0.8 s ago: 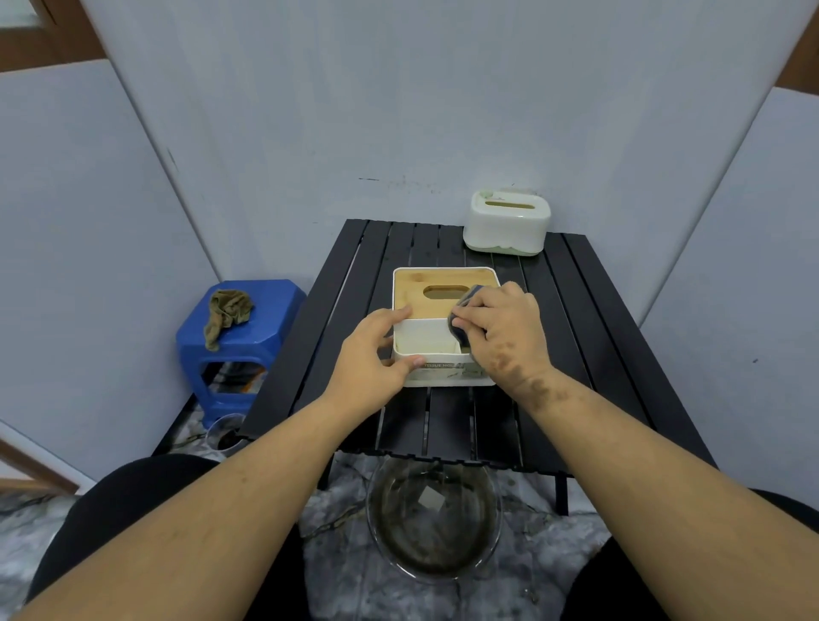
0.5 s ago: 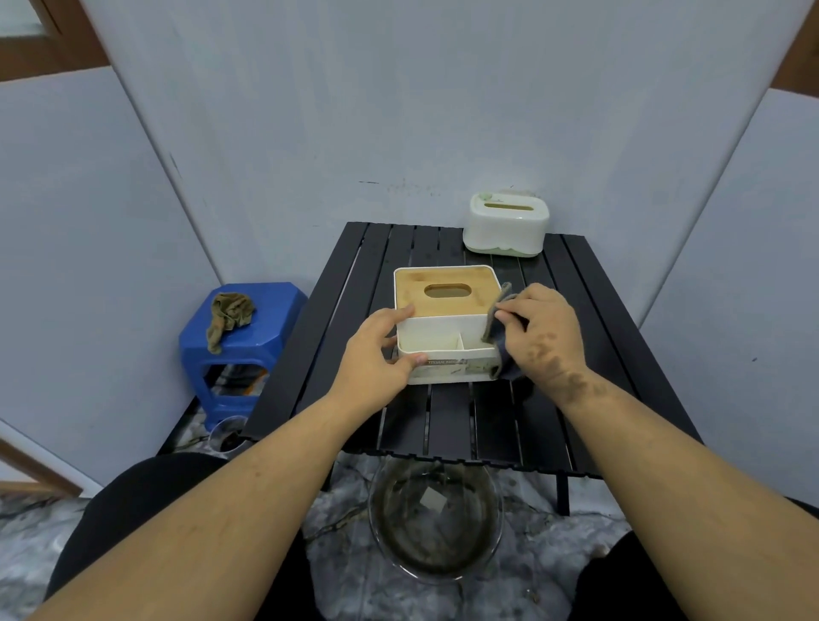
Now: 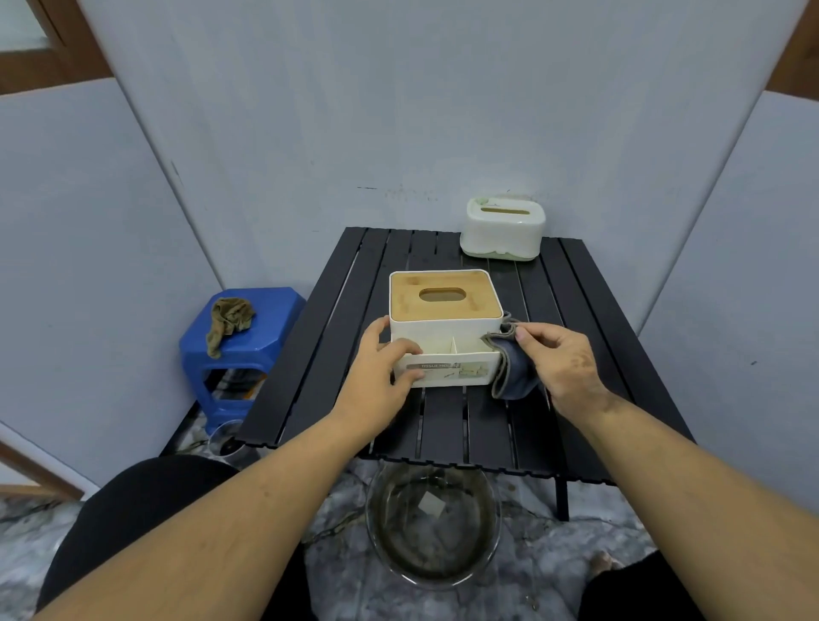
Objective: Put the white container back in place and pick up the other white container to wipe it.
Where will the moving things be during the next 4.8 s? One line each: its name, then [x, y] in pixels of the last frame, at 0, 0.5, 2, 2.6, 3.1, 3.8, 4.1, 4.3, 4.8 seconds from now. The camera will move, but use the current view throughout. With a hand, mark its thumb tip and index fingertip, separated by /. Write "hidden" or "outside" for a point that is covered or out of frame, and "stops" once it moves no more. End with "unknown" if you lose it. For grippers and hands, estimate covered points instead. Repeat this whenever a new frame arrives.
white tissue box with wooden lid: [444, 328] [448, 326] [438, 324] [428, 320] [421, 342] [395, 304] [391, 245] [394, 229] [394, 222]
blue-gray cloth: [511, 362] [505, 365] [493, 321] [486, 329] [477, 372] [444, 313] [428, 254] [427, 235] [424, 225]
left hand: [418, 372]/[420, 358] [413, 368]/[421, 345] [407, 304]/[388, 261] [385, 322]/[376, 278] [385, 391]/[375, 367] [376, 334]/[359, 288] [373, 268]/[362, 233] [375, 249]/[366, 219] [377, 236]/[367, 211]
right hand: [518, 332]/[510, 325] [513, 335]/[506, 329] [506, 303]/[499, 286] [498, 339]/[493, 297] [485, 352]/[481, 334] [417, 337]/[451, 284] [402, 267]/[438, 231] [407, 247]/[440, 216] [416, 211]/[423, 205]

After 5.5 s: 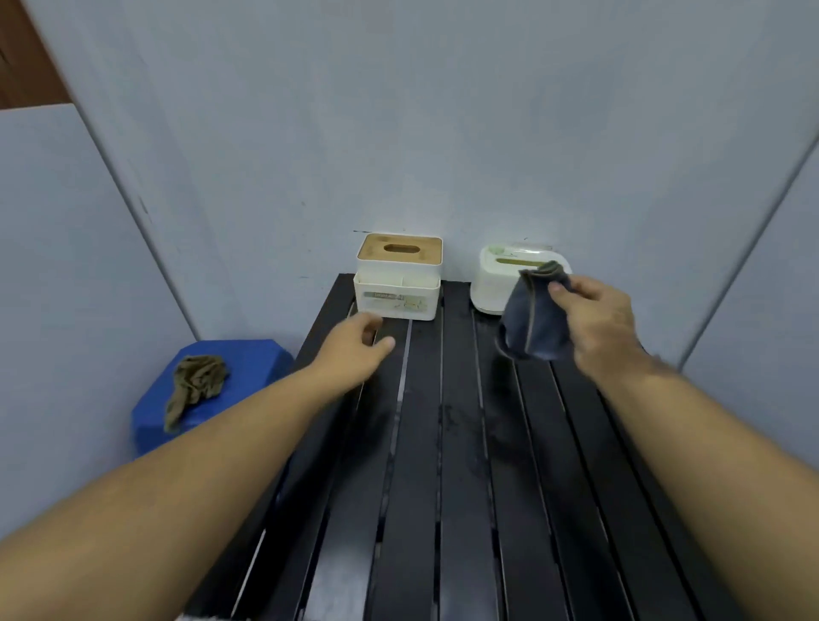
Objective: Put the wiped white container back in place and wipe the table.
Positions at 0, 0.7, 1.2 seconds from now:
blue-gray cloth: [534, 315] [607, 486] [417, 471]
left hand: [392, 338]/[383, 315] [348, 576]/[337, 479] [330, 555]/[329, 472]
right hand: [550, 286]/[545, 284] [598, 501]/[592, 453] [385, 514]/[369, 468]

